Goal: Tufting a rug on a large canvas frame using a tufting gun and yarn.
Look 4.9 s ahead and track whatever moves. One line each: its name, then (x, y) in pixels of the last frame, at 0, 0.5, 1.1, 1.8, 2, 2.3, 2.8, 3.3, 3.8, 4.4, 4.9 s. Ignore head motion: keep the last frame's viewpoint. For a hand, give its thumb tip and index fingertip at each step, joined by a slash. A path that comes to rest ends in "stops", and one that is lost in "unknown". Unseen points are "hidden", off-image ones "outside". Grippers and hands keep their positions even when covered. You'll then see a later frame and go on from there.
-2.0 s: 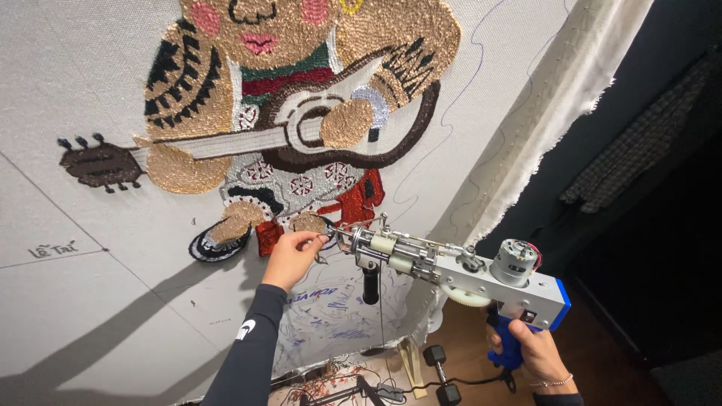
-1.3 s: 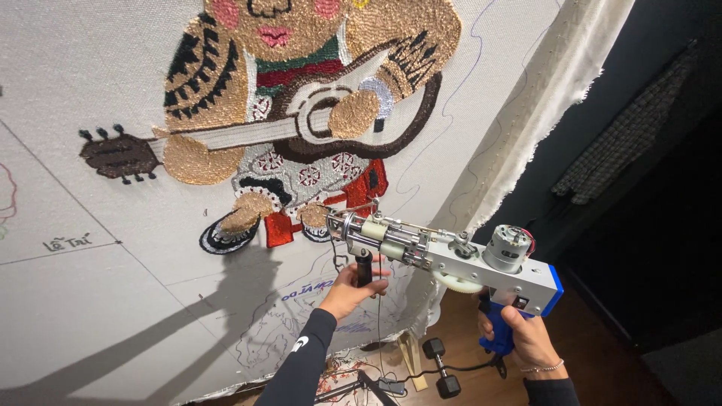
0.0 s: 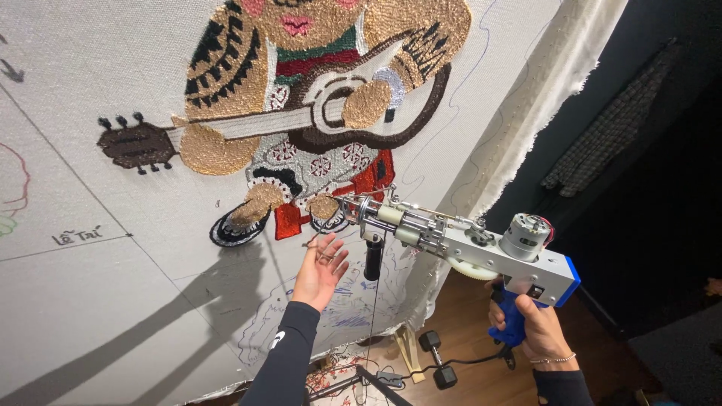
silver and blue tufting gun: (479, 253) (477, 253) (481, 249) (479, 245) (477, 243) (471, 241) (422, 229) (403, 213) (429, 173) (443, 164) (445, 166)
dark yarn strand: (379, 276) (382, 280) (386, 272) (382, 263) (378, 261) (373, 263) (356, 278) (330, 280) (344, 233) (353, 225) (356, 223)
left hand: (316, 243)/(333, 238) (387, 288)/(382, 259) (393, 290)/(384, 261) (391, 291)/(389, 276) (389, 296)/(386, 281) (386, 300)/(380, 280) (373, 242)/(360, 228) (342, 211)/(343, 214) (362, 174)/(360, 176) (372, 162)/(367, 172) (375, 161)/(369, 179)
right hand: (524, 296)/(497, 282) (522, 300)/(492, 288) (528, 296)/(497, 285) (524, 292)/(491, 286) (523, 289)/(488, 284) (516, 283)/(484, 283) (471, 266)/(455, 265) (433, 255)/(432, 263) (445, 220)/(439, 226) (454, 212)/(447, 221) (457, 213)/(445, 222)

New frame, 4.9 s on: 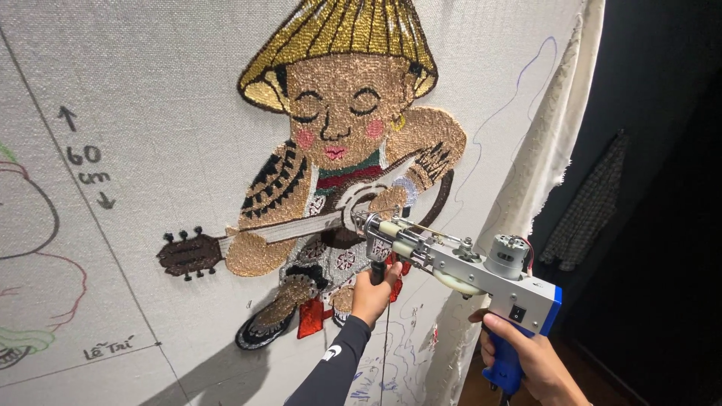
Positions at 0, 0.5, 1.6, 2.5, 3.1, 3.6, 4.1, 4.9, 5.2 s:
silver and blue tufting gun: (465, 268) (462, 270) (464, 268) (453, 261) (426, 259) (414, 254) (413, 255) (436, 262) (461, 265)
dark yarn strand: (387, 327) (389, 326) (387, 328) (378, 326) (369, 321) (362, 316) (366, 323) (385, 318) (385, 324)
left hand: (399, 266)/(393, 283) (396, 268)/(390, 289) (396, 276)/(392, 281) (389, 269)/(382, 278) (373, 261)/(368, 270) (362, 253)/(357, 263) (362, 249)/(354, 265) (378, 255)/(374, 251) (393, 261)/(398, 263)
right hand: (486, 314)/(475, 322) (484, 317)/(470, 323) (491, 313)/(475, 320) (475, 304)/(460, 312) (434, 301)/(430, 309) (415, 295)/(413, 305) (415, 295)/(415, 305) (446, 304)/(434, 307) (482, 312)/(463, 312)

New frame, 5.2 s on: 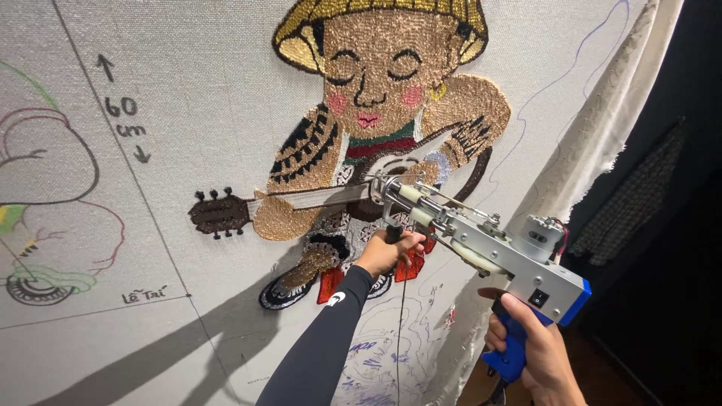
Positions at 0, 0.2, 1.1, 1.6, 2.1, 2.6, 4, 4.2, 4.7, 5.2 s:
silver and blue tufting gun: (489, 247) (494, 244) (470, 241) (442, 231) (444, 231) (467, 237) (500, 247) (499, 247) (497, 247) (486, 244)
dark yarn strand: (403, 298) (407, 295) (399, 298) (392, 291) (399, 289) (407, 291) (422, 296) (418, 297) (416, 298) (410, 298)
left hand: (417, 237)/(421, 239) (420, 237)/(420, 240) (410, 239)/(408, 241) (397, 220)/(400, 220) (395, 218)/(397, 221) (406, 228)/(406, 226) (362, 185)/(360, 187) (372, 190)/(364, 191) (363, 199)/(362, 199) (423, 249)/(414, 245)
right hand: (508, 296)/(487, 294) (510, 293)/(489, 295) (488, 286)/(474, 291) (449, 273)/(453, 279) (450, 273)/(452, 280) (477, 280)/(469, 282) (519, 298)/(500, 295) (518, 298)/(499, 297) (517, 299)/(498, 299) (510, 295)/(495, 296)

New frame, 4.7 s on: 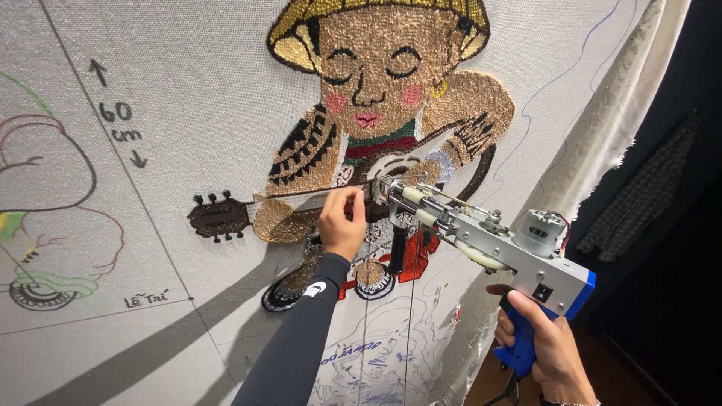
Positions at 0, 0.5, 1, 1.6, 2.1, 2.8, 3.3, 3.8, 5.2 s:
silver and blue tufting gun: (492, 241) (483, 238) (478, 231) (445, 225) (447, 224) (478, 229) (494, 234) (482, 234) (450, 226)
dark yarn strand: (412, 293) (407, 293) (405, 291) (395, 287) (398, 287) (416, 291) (410, 291) (409, 293) (401, 288)
left hand: (358, 195)/(357, 195) (420, 245)/(412, 240) (414, 232)/(418, 234) (398, 220)/(398, 224) (394, 213)/(398, 219) (413, 223)/(413, 221) (424, 231)/(424, 232) (422, 236)/(421, 235) (403, 216)/(401, 216)
right hand: (511, 294)/(493, 293) (505, 289)/(490, 291) (497, 279)/(488, 283) (451, 270)/(448, 276) (452, 270)/(452, 278) (494, 279)/(483, 282) (514, 287)/(494, 286) (501, 284)/(491, 288) (457, 274)/(456, 282)

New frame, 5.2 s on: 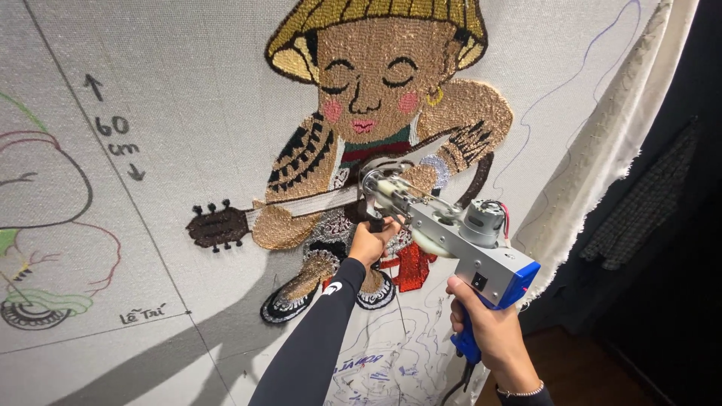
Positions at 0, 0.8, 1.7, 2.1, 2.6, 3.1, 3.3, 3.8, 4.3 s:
silver and blue tufting gun: (447, 232) (489, 238) (482, 238) (470, 235) (446, 235) (450, 231) (450, 226) (483, 235) (496, 238)
dark yarn strand: (398, 295) (421, 298) (411, 296) (405, 296) (393, 297) (395, 293) (395, 294) (406, 294) (415, 296)
left hand: (399, 223)/(398, 223) (417, 231)/(422, 234) (421, 237)/(419, 240) (415, 235)/(414, 239) (396, 229)/(393, 233) (397, 221)/(393, 229) (397, 218)/(394, 223) (417, 231)/(419, 232) (428, 238)/(430, 237)
right hand: (453, 282)/(454, 290) (511, 290)/(494, 289) (504, 286)/(487, 289) (490, 282)/(480, 290) (453, 281)/(448, 290) (453, 274)/(449, 287) (454, 270)/(449, 284) (505, 285)/(485, 289) (519, 290)/(495, 293)

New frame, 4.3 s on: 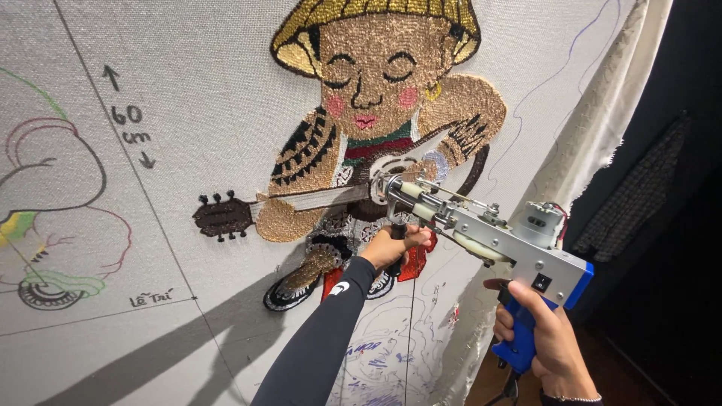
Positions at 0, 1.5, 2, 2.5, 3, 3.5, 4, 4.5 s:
silver and blue tufting gun: (492, 235) (445, 228) (447, 223) (458, 221) (495, 234) (482, 242) (470, 237) (449, 233)
dark yarn strand: (413, 293) (394, 287) (394, 283) (405, 285) (415, 291) (414, 298) (406, 295) (397, 289)
left hand: (426, 236)/(427, 235) (392, 214)/(396, 224) (392, 208)/(396, 216) (401, 216)/(398, 213) (426, 235)/(429, 235) (422, 248)/(424, 245) (416, 238)/(417, 237) (400, 226)/(396, 228)
right hand: (515, 285)/(492, 288) (450, 269)/(448, 281) (453, 262)/(449, 275) (465, 262)/(455, 268) (523, 285)/(500, 287) (508, 290)/(489, 295) (489, 281)/(479, 289) (457, 272)/(449, 282)

